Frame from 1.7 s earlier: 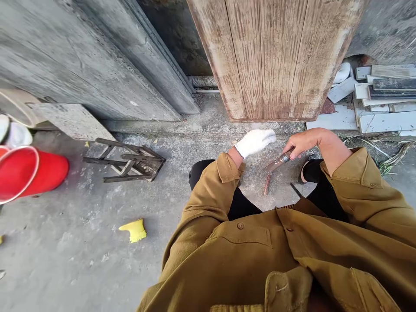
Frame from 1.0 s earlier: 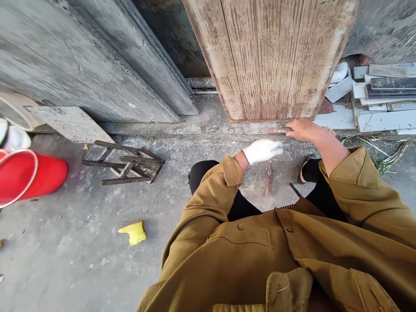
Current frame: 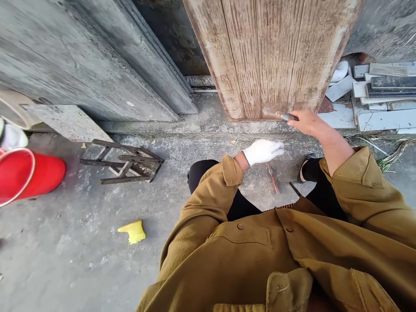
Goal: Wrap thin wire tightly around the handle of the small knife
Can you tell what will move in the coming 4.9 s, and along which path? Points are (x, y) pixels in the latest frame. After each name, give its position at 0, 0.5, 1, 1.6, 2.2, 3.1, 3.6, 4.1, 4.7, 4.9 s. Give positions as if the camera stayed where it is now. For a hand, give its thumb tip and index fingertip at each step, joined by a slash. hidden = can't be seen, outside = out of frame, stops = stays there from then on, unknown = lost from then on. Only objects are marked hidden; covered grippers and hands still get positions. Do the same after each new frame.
small knife with wire-wrapped wooden handle: (288, 117) (285, 148) (293, 112) (286, 153) (292, 107) (283, 125) (283, 140) (293, 131) (285, 146) (286, 174)
reddish stick spool of thin wire: (273, 179) (274, 177) (277, 175) (281, 176) (278, 173) (277, 177) (278, 183) (274, 178) (283, 166) (277, 166)
left hand: (282, 150)/(279, 151) (270, 134)/(268, 139) (280, 145)/(277, 147) (273, 145)/(270, 146) (279, 146)/(277, 147) (269, 143)/(268, 146) (275, 163)/(269, 164) (275, 152)/(275, 159) (276, 163)/(273, 164) (270, 155)/(270, 156)
right hand: (286, 123)/(288, 124) (288, 154)/(283, 156) (288, 115)/(289, 120) (291, 158)/(289, 160) (284, 110)/(289, 115) (280, 133)/(283, 132) (282, 146)/(282, 141) (287, 140)/(287, 140) (286, 152)/(286, 149) (291, 178)/(290, 177)

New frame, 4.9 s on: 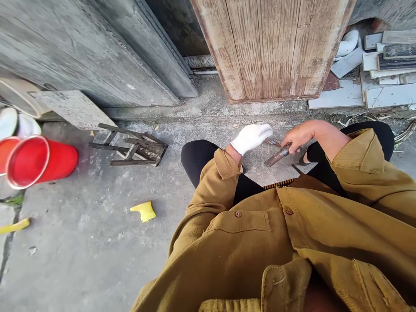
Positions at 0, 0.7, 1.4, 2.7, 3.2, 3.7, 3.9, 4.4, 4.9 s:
small knife with wire-wrapped wooden handle: (286, 151) (284, 120) (296, 98) (288, 107) (284, 145) (289, 102) (287, 116) (284, 136) (287, 113)
reddish stick spool of thin wire: (276, 144) (285, 147) (286, 139) hidden (269, 141) (273, 132) (275, 129) (272, 130) (271, 129)
left hand: (269, 132)/(270, 134) (279, 141)/(275, 145) (282, 138)/(280, 145) (280, 138)/(278, 144) (271, 132)/(270, 137) unknown
right hand: (290, 155)/(290, 154) (285, 125)/(286, 125) (287, 105)/(292, 106) (284, 114)/(286, 116) (289, 149)/(290, 150) (282, 105)/(284, 109) (285, 123)/(288, 123) (287, 141)/(286, 142) (283, 119)/(285, 119)

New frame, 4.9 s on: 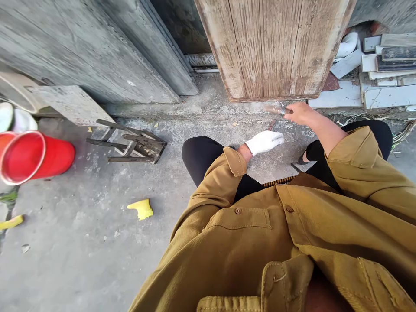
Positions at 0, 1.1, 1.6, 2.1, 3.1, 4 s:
small knife with wire-wrapped wooden handle: (287, 112) (287, 107) (281, 142) (288, 103) (292, 100) (289, 115)
reddish stick spool of thin wire: (270, 127) hidden (258, 146) (260, 128) (256, 129) (252, 148)
left hand: (282, 140)/(282, 144) (284, 138)/(279, 145) (270, 131)/(269, 135) (282, 140)/(280, 145) (280, 138)/(278, 142) (270, 126)/(268, 132)
right hand: (283, 117)/(285, 118) (282, 113)/(286, 116) (287, 148)/(288, 148) (282, 109)/(288, 111) (284, 104)/(291, 108) (286, 122)/(289, 124)

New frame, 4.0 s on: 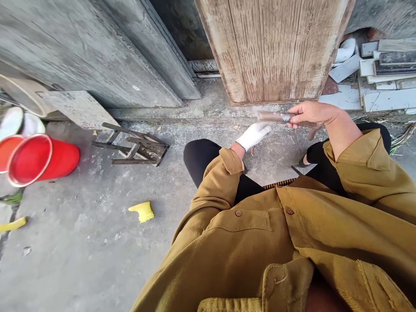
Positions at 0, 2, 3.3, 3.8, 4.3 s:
small knife with wire-wrapped wooden handle: (288, 118) (279, 97) (290, 135) (288, 102) (291, 133)
left hand: (270, 128)/(268, 135) (279, 126)/(273, 134) (280, 126)/(276, 133) (283, 126)/(279, 133) unknown
right hand: (285, 125)/(289, 127) (278, 104)/(280, 106) (295, 138)/(293, 140) (284, 107)/(287, 111) (295, 139)/(292, 142)

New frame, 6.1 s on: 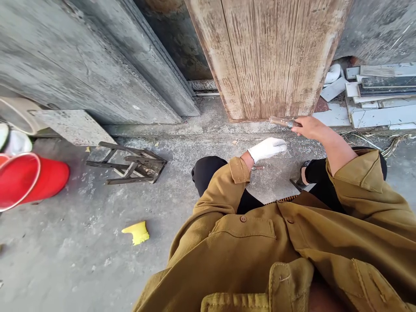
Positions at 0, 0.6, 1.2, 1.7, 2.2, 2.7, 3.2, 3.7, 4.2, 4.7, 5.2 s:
small knife with wire-wrapped wooden handle: (292, 124) (295, 135) (293, 144) (293, 139) (296, 113) (290, 158) (299, 110) (301, 109) (303, 108) (289, 155) (302, 110)
reddish stick spool of thin wire: (258, 168) (257, 168) (261, 168) (258, 166) (258, 167) (256, 172) (263, 176) (271, 179) (267, 177) (274, 179) (275, 175)
left hand: (288, 148)/(282, 154) (284, 141)/(281, 146) (288, 155)/(282, 159) (284, 139)/(281, 143) (286, 142)/(283, 149) (283, 145)/(276, 148) (291, 151)/(285, 156) (278, 139)/(274, 144) (285, 144)/(280, 151) (277, 138)/(274, 143) (287, 142)/(283, 149)
right hand: (292, 130)/(293, 132) (295, 141)/(295, 142) (294, 149)/(299, 148) (291, 145)/(297, 147) (295, 123)/(293, 117) (298, 161)/(301, 160) (296, 119)/(298, 120) unknown

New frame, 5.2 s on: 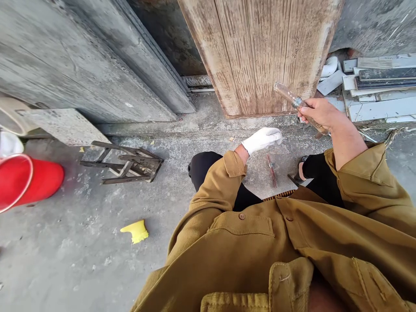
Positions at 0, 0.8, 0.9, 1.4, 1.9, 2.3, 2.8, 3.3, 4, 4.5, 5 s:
small knife with wire-wrapped wooden handle: (298, 103) (290, 133) (301, 106) (292, 128) (291, 126) (293, 125) (287, 149) (301, 100) (287, 150) (290, 114) (292, 131)
reddish stick spool of thin wire: (272, 171) (275, 170) (276, 171) (279, 168) (280, 168) (277, 170) (280, 171) (279, 171) (280, 172) (277, 167) (274, 175)
left hand: (284, 136)/(279, 144) (277, 130)/(273, 136) (280, 132)/(277, 139) (283, 140)/(279, 147) (279, 133)/(275, 138) (283, 140)/(278, 147) (276, 133)/(274, 138) (287, 140)/(282, 147) (274, 134)/(273, 138) (287, 147)/(283, 154) (274, 142)/(272, 148)
right hand: (294, 110)/(299, 114) (294, 140)/(295, 140) (297, 119)/(299, 121) (295, 133)/(296, 133) (294, 134)/(294, 135) (296, 131)/(297, 132) (294, 153)/(296, 153) (296, 108)/(296, 112) (293, 156)/(296, 155) (292, 121)/(294, 122) (292, 143)/(294, 143)

